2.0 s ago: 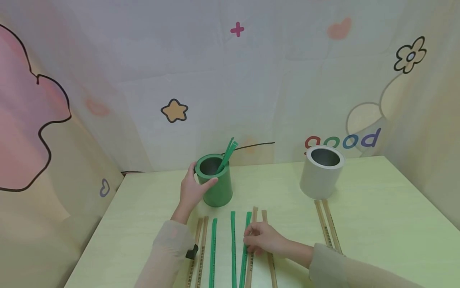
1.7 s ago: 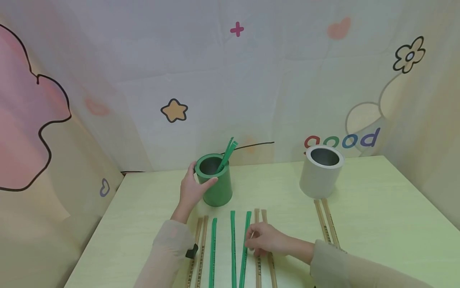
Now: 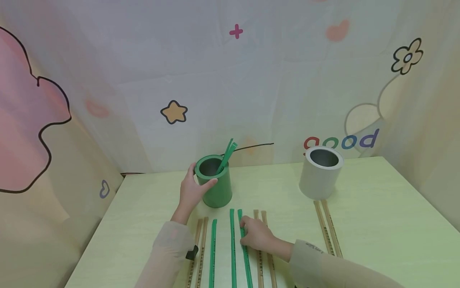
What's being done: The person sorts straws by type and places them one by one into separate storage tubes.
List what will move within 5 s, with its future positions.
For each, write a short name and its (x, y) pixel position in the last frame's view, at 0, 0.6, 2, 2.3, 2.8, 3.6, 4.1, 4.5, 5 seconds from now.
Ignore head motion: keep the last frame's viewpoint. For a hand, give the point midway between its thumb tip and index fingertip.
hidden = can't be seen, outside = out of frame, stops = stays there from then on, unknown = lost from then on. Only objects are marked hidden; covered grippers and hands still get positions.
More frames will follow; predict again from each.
green wrapped straw: (245, 251) (245, 251) (249, 244) (248, 237) (247, 208) (244, 149) (238, 137) (232, 146) (227, 154)
right hand: (242, 227) (243, 228) (246, 218) (246, 213) (245, 187) (246, 139) (241, 132) (235, 143) (229, 155)

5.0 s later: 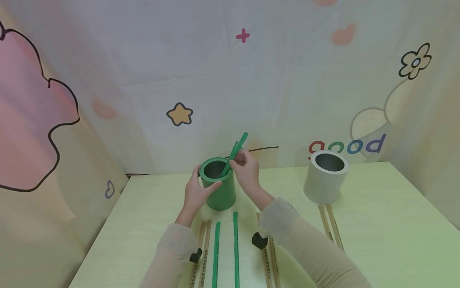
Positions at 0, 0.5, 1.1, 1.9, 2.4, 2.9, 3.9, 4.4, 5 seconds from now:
right hand: (234, 157) (240, 160) (241, 177) (239, 207) (238, 219) (238, 221) stops

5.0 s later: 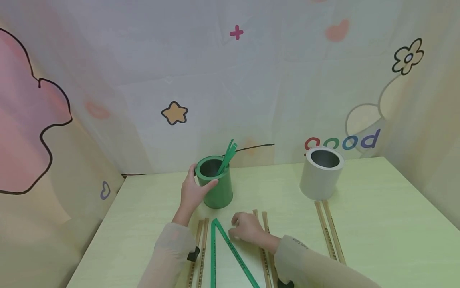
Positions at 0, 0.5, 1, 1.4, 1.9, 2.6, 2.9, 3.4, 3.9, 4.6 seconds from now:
green wrapped straw: (236, 253) (237, 254) (238, 253) (238, 250) (238, 237) (237, 204) (236, 184) (243, 155) (244, 142) (237, 146)
right hand: (234, 223) (230, 232) (230, 231) (230, 223) (233, 209) (236, 178) (239, 165) (251, 141) (251, 136) (245, 142)

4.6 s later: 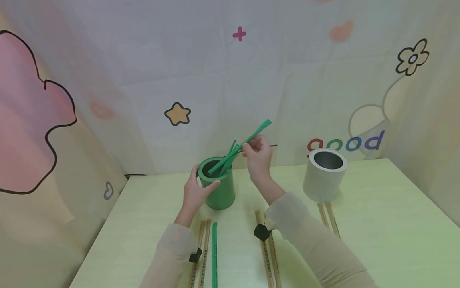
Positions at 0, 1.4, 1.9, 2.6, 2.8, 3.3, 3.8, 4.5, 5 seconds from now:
green wrapped straw: (239, 147) (225, 158) stops
green wrapped straw: (215, 258) (215, 258) (215, 258) (215, 258) (215, 258) (215, 258) (214, 258) (216, 259) (225, 259)
right hand: (247, 143) (239, 155) (236, 169) (228, 196) (226, 204) (222, 220) (219, 232) (217, 238) (224, 235)

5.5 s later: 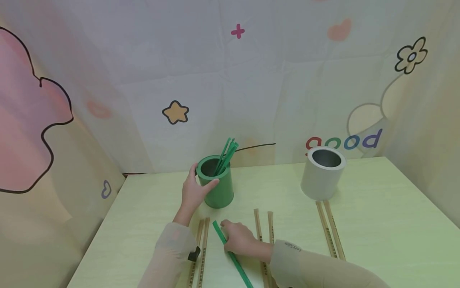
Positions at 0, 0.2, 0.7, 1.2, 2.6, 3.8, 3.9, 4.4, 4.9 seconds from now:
green wrapped straw: (233, 256) (238, 257) (241, 257) (242, 258) (237, 260) (245, 235) (245, 230) (242, 191) (241, 154)
right hand: (227, 229) (228, 229) (227, 232) (230, 239) (232, 242) (239, 215) (239, 209) (242, 176) (244, 148)

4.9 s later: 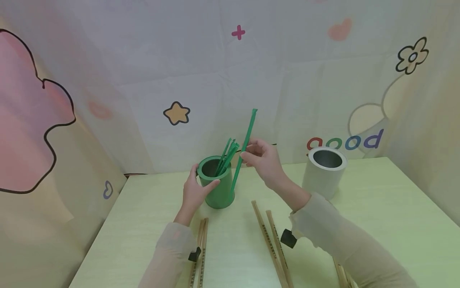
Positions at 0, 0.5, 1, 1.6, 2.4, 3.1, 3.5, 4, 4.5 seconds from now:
green wrapped straw: (242, 154) (241, 137) (236, 143) (230, 154) (229, 162) stops
right hand: (244, 148) (243, 135) (238, 142) (231, 156) (244, 170) (276, 174) (307, 169) (338, 158) (341, 160)

